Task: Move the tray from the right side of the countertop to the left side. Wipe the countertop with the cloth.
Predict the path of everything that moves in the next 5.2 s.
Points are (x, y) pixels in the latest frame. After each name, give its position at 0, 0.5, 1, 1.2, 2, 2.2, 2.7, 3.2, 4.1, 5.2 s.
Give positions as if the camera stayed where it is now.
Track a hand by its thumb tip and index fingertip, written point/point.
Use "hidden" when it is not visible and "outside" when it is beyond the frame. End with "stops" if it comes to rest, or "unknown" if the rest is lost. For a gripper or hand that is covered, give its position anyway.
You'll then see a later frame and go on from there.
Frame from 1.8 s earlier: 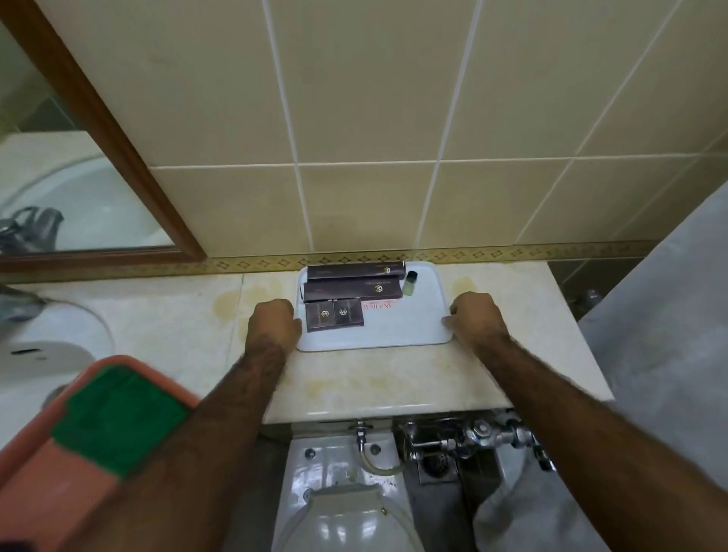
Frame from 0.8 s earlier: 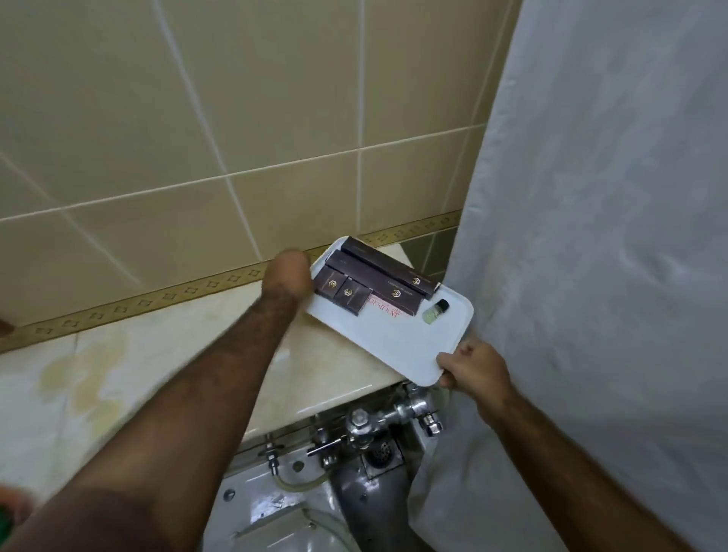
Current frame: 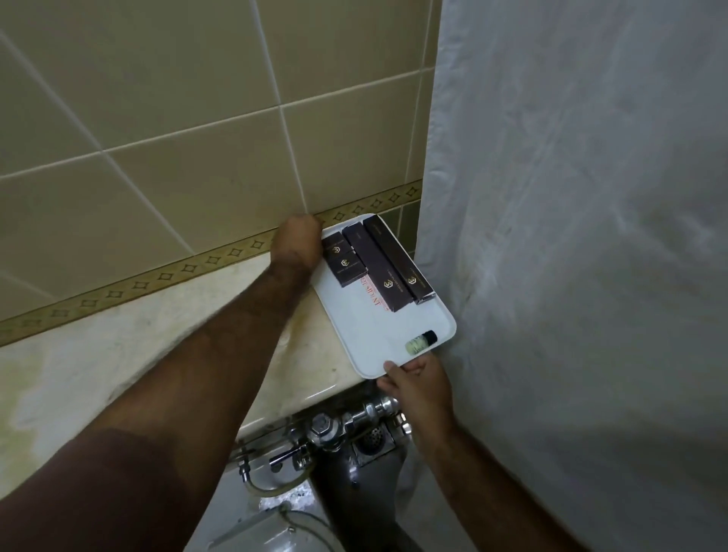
white tray with toiletries: (381, 296) (361, 291) stops
green cloth: outside outside outside outside outside outside (52, 458) (56, 388) (150, 426) (204, 384)
left hand: (307, 237)/(312, 235) (257, 258)/(225, 212) outside outside outside outside (27, 461)/outside (24, 359)/outside (80, 457)/(51, 419) (158, 411)/(132, 376)
right hand: (387, 367)/(398, 369) (309, 265)/(347, 203) outside outside outside outside (53, 409)/(73, 371) (116, 355)/(139, 310) (133, 340)/(136, 309) (133, 311)/(140, 308)

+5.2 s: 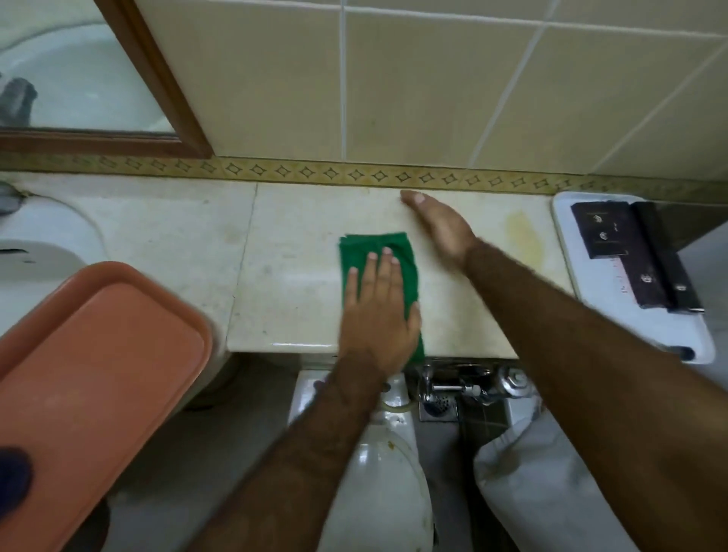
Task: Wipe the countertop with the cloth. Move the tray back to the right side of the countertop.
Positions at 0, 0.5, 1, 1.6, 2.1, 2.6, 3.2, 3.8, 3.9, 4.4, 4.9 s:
green cloth: (381, 290) (396, 296) (502, 318) (431, 292) (383, 285) (390, 264) (372, 290) (224, 241) (226, 248) (202, 251) (202, 251)
left hand: (415, 300)/(391, 258) (322, 262)/(300, 233) (324, 263)/(301, 234) (324, 264)/(302, 234) (319, 263)/(301, 232) (315, 255)/(300, 229) (351, 263)/(322, 259) (166, 213)/(145, 203) (168, 224)/(148, 212) (294, 213)/(259, 161) (569, 211)/(550, 161)
right hand: (416, 200)/(403, 199) (355, 294)/(382, 257) (479, 289)/(515, 270) (404, 280)/(427, 240) (356, 290)/(367, 245) (352, 264)/(369, 223) (405, 322)/(416, 320) (253, 243)/(260, 240) (250, 247)/(256, 244) (338, 235)/(375, 190) (635, 278)/(680, 252)

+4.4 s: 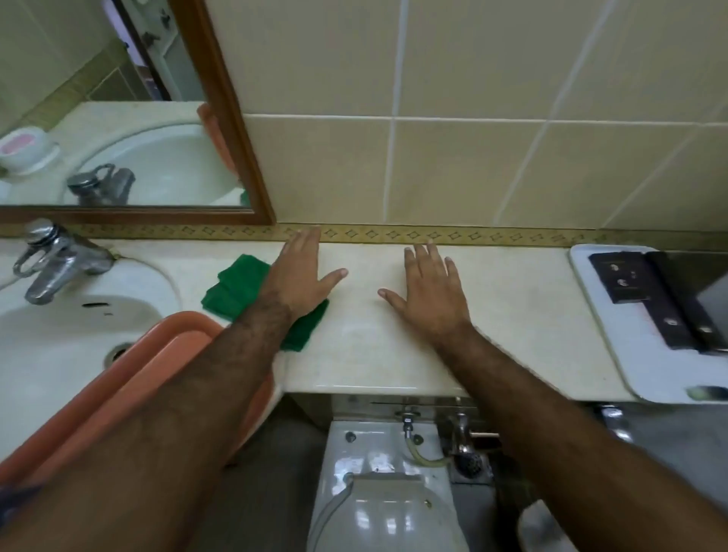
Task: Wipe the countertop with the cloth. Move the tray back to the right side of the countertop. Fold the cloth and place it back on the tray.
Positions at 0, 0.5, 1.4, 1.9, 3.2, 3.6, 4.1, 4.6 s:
white tray with toiletries: (662, 322) (662, 322) (635, 340) (498, 342) (442, 283) stops
green cloth: (256, 298) (256, 298) (256, 298) (256, 298) (276, 305) (279, 298) (168, 300) (219, 368)
left hand: (345, 268)/(315, 226) (585, 261)/(562, 220) (554, 275)/(546, 265) (403, 337)/(393, 337) (239, 279)/(212, 290) (229, 277)/(225, 271) (123, 311)/(141, 294) (166, 370)/(136, 347)
right hand: (382, 285)/(411, 247) (656, 319)/(695, 295) (720, 400)/(724, 417) (591, 333)/(588, 346) (318, 285)/(332, 286) (303, 300)/(310, 298) (134, 277)/(150, 269) (232, 384)/(256, 358)

